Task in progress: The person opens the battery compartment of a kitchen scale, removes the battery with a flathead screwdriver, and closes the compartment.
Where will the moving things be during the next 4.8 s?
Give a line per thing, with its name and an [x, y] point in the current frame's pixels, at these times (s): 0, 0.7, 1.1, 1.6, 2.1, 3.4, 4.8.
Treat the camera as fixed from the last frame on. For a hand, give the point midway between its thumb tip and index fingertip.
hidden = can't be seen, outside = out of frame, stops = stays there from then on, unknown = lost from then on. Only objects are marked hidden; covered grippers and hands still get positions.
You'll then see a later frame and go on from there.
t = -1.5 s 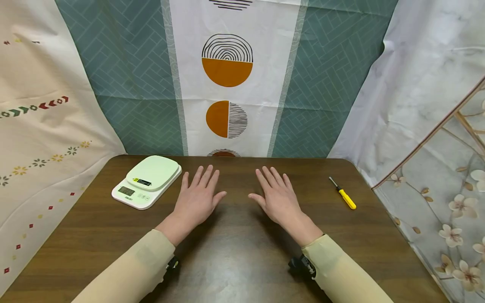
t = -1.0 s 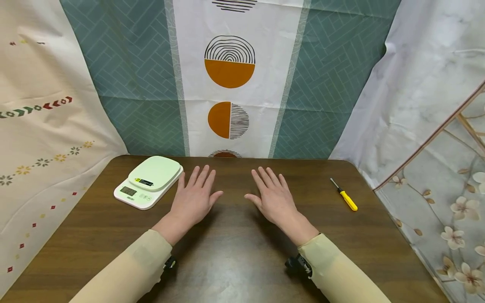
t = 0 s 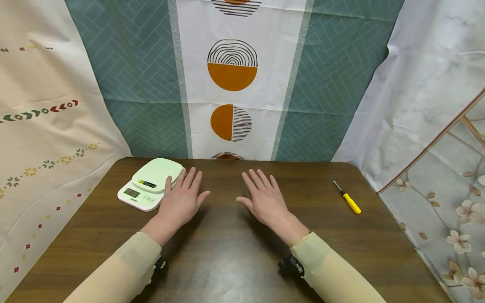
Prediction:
white digital kitchen scale: [152, 183] [152, 183] [152, 183] [152, 183] [152, 183] [153, 183] [171, 187]
left hand: [201, 183] [193, 180] [187, 179] [177, 178] [164, 176] [144, 174] [162, 180]

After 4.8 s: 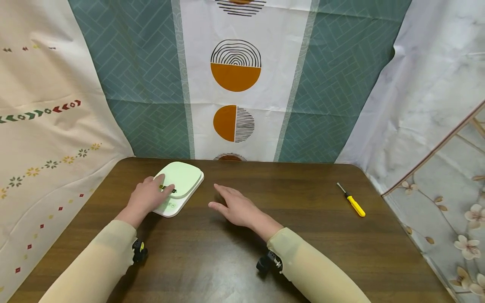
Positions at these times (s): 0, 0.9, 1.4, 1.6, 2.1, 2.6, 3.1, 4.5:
white digital kitchen scale: [173, 189] [198, 192] [212, 195] [217, 196] [226, 200] [235, 202] [240, 204] [243, 207]
left hand: [165, 181] [186, 184] [200, 187] [204, 188] [216, 191] [227, 195] [233, 199] [224, 197]
right hand: [209, 194] [217, 195] [226, 194] [230, 195] [241, 197] [250, 196] [254, 195] [256, 202]

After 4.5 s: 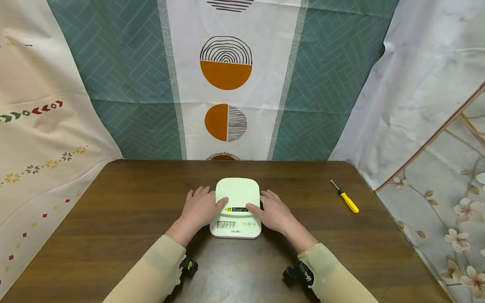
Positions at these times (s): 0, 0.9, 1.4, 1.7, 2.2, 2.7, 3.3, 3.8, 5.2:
white digital kitchen scale: [236, 208] [236, 204] [239, 197] [241, 191] [242, 184] [241, 176] [243, 173] [245, 175] [247, 192]
left hand: [218, 198] [218, 195] [219, 191] [220, 186] [221, 177] [218, 178] [218, 175] [220, 180] [228, 199]
right hand: [249, 202] [246, 199] [249, 191] [250, 185] [253, 180] [257, 173] [260, 172] [264, 171] [264, 189]

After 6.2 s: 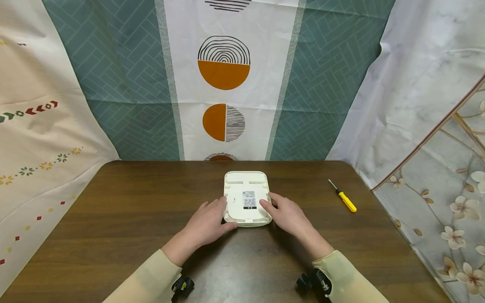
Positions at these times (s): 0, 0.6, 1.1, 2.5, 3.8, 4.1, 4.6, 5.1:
small white battery cover: [238, 200] [240, 203] [240, 200] [243, 204] [245, 204] [247, 206] stops
left hand: [229, 212] [233, 212] [231, 207] [233, 203] [230, 186] [226, 190] [223, 196] [221, 200]
right hand: [261, 197] [262, 203] [261, 206] [256, 210] [264, 230] [267, 226] [267, 220] [270, 213]

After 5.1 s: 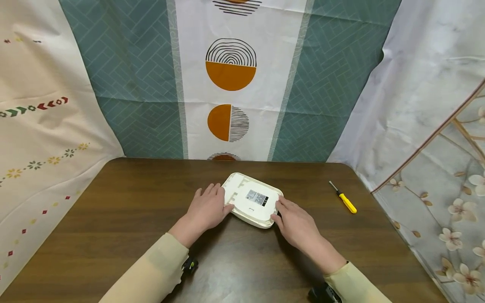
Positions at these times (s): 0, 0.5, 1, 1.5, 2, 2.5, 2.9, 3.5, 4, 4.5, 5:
left hand: [225, 198] [222, 203] [220, 209] [220, 211] [220, 212] [224, 204] [231, 198] stops
right hand: [272, 212] [272, 207] [271, 203] stops

